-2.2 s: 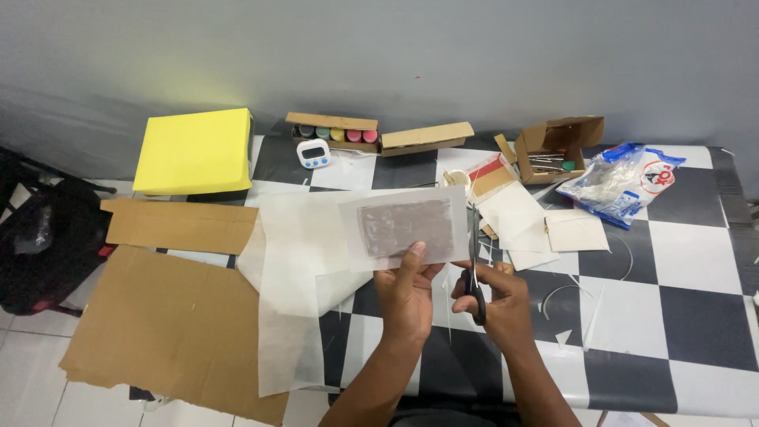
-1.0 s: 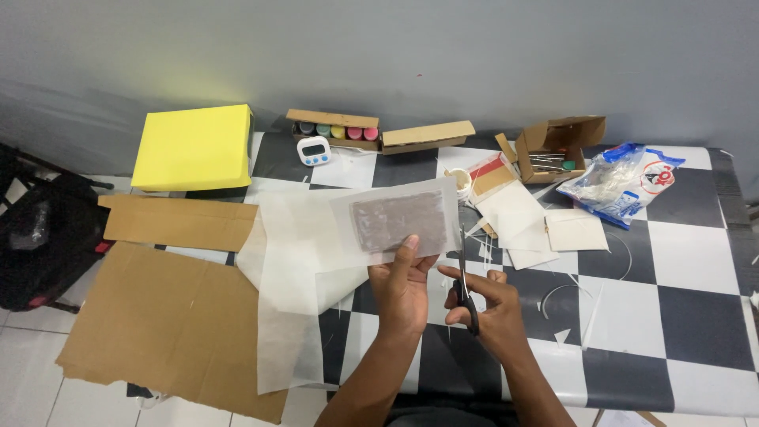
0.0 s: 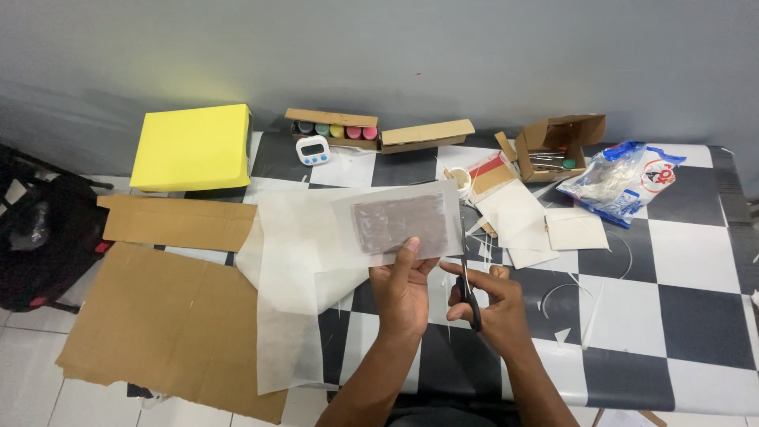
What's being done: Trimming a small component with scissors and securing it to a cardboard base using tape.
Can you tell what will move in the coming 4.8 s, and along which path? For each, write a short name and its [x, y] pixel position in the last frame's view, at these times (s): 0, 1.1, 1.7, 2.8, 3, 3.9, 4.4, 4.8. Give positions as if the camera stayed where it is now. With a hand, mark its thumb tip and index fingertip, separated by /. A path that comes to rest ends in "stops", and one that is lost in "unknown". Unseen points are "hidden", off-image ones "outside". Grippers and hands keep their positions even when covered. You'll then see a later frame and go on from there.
black-handled scissors: [466, 278] [465, 280] [468, 276] [468, 275] [471, 271] [471, 267] stops
left hand: [413, 243]/[384, 215] [409, 244]/[376, 216] [413, 248]/[385, 219] [412, 240]/[396, 213] [417, 244]/[403, 219] [417, 245]/[406, 221] [422, 248]/[412, 225] [421, 248]/[412, 225]
right hand: [449, 313]/[445, 267] [444, 308]/[446, 266] [445, 309]/[446, 267] [443, 303]/[451, 268] [442, 302]/[448, 273] [448, 296]/[456, 264] stops

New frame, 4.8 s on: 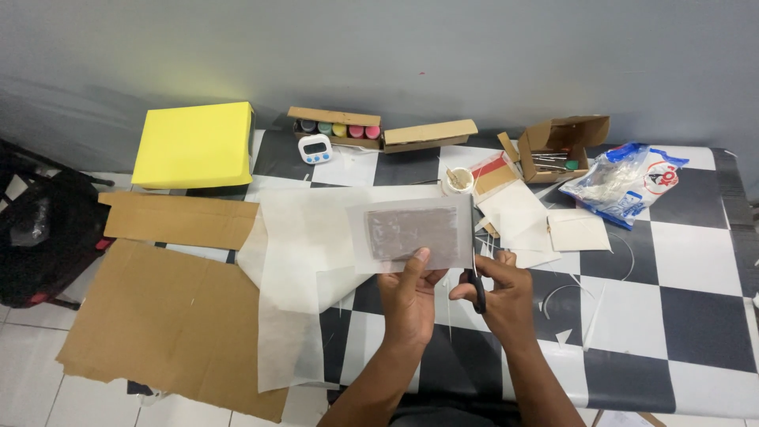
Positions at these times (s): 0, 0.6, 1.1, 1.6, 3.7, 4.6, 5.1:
black-handled scissors: [474, 263] [470, 287] [473, 288] [463, 284] [473, 271] stops
cardboard piece backed with translucent paper: [412, 234] [390, 231] [393, 226] [391, 224] [398, 205] [402, 219] [423, 225]
left hand: [424, 246]/[415, 224] [402, 247]/[383, 225] [401, 242]/[393, 226] [400, 239]/[398, 227] [408, 218]/[397, 200] [408, 230]/[401, 210] [427, 242]/[425, 241]
right hand: [448, 290]/[458, 261] [451, 313]/[475, 293] [483, 323]/[477, 310] [478, 318]/[471, 312] [514, 400]/[498, 385] [504, 225]/[490, 230] [477, 321]/[487, 298]

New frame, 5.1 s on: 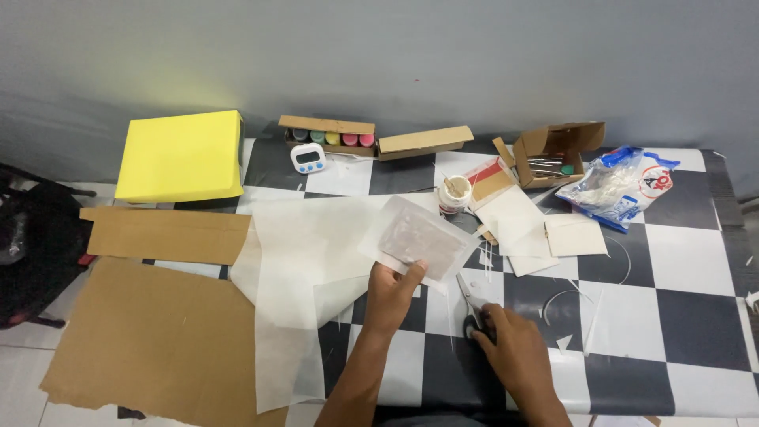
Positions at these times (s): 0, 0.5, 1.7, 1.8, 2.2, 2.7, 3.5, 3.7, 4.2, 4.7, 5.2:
cardboard piece backed with translucent paper: [421, 244] [448, 272] [461, 277] [457, 282] [426, 272] [451, 303] [439, 278] [454, 279] [439, 289] [462, 312] [446, 320]
left hand: [425, 263]/[423, 260] [446, 290]/[436, 270] [423, 265]/[433, 270] [438, 280]/[438, 278] [415, 294]/[434, 280] [434, 311]/[435, 299] [430, 309]/[436, 285] [455, 324]/[466, 295] [426, 295]/[417, 287] [427, 282]/[427, 266] [387, 261]/[397, 240]
right hand: [476, 336]/[485, 312] [467, 291]/[475, 271] [482, 281]/[492, 240] [474, 287]/[486, 244] [460, 316]/[476, 285] [480, 317]/[493, 292] [432, 324]/[437, 303] [482, 308]/[482, 288] [447, 319]/[444, 302] [476, 318]/[493, 292] [452, 319]/[450, 293]

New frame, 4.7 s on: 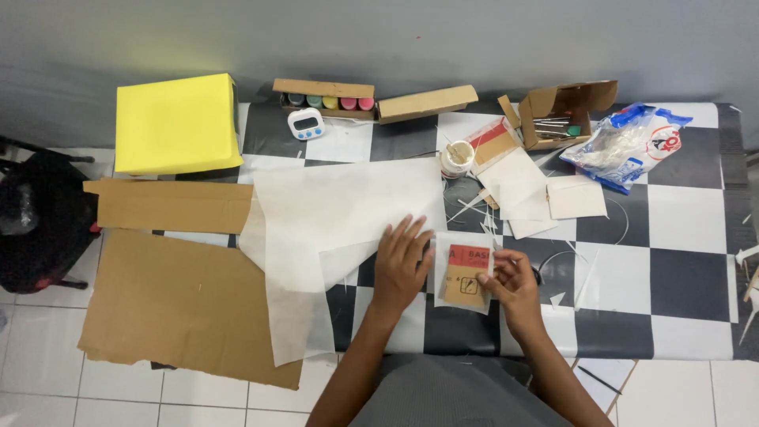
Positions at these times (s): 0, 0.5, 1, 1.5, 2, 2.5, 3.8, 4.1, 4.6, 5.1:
cardboard piece backed with translucent paper: [465, 273] [450, 279] [533, 257] [525, 262] [548, 251] [558, 251] [455, 270] [453, 269] [456, 258] [455, 252]
large translucent white paper sheet: [318, 230] [301, 223] stops
white paper-covered card: [512, 179] [512, 179] [512, 179] [521, 176] [534, 181] stops
thin white paper trimmings: [478, 209] [478, 209] [486, 210] [490, 197] [512, 219] stops
left hand: [432, 247]/[432, 231] [393, 225]/[403, 205] [496, 250]/[479, 216] [482, 217]/[467, 188] [486, 246]/[471, 215] [477, 211]/[467, 188] [435, 261]/[444, 238] [438, 263]/[442, 249] [439, 252]/[447, 235] [435, 260]/[445, 244]
right hand: [478, 278]/[496, 254] [455, 279]/[454, 255] [549, 261]/[562, 235] [544, 267]/[552, 246] [566, 255]/[578, 237] [578, 258]/[591, 237] [471, 267]/[472, 244] [467, 271]/[471, 248] [459, 288]/[464, 255] [461, 287]/[465, 256]

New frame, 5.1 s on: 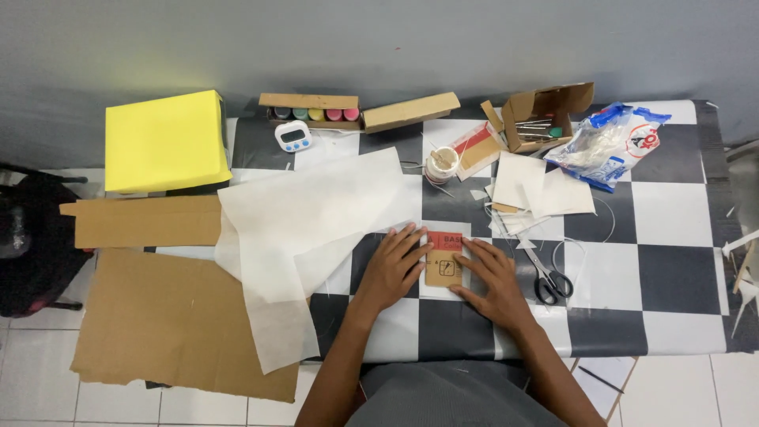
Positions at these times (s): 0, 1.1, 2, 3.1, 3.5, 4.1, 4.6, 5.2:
left hand: [424, 262]/[434, 245] [429, 261]/[431, 235] [427, 264]/[430, 238] [426, 261]/[429, 235] [427, 261]/[430, 233] [436, 264]/[434, 235] [452, 186]/[423, 146] [445, 184]/[431, 151]
right hand: [452, 288]/[454, 257] [460, 262]/[455, 245] [461, 266]/[457, 252] [451, 269]/[453, 250] [453, 268]/[453, 249] [461, 262]/[464, 240] [440, 163]/[435, 141] [451, 149]/[451, 146]

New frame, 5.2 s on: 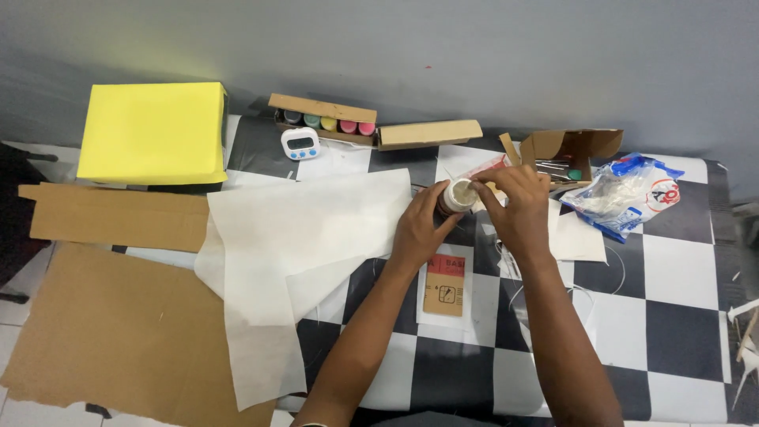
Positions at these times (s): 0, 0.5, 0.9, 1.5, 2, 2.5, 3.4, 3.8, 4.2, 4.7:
flat glue applicator stick: [470, 187] [467, 189] [472, 191] [471, 193] [471, 189] [473, 185] [469, 193] [523, 216] [512, 252] [454, 273]
left hand: [458, 217]/[448, 181] [458, 218]/[449, 181] [460, 220]/[450, 181] [459, 221]/[452, 182] [461, 221]/[451, 178] [460, 219]/[451, 179] [461, 221]/[453, 182] [465, 226]/[439, 174] [448, 221]/[453, 191] [432, 297]/[440, 283]
right hand: [473, 183]/[474, 179] [467, 191]/[466, 189] [475, 188]/[477, 186] [471, 193]/[474, 191] [476, 191]/[477, 188] [473, 188]/[474, 187] [472, 193]/[473, 193] [564, 217]/[561, 209] [541, 280]/[541, 274] [474, 298]/[473, 292]

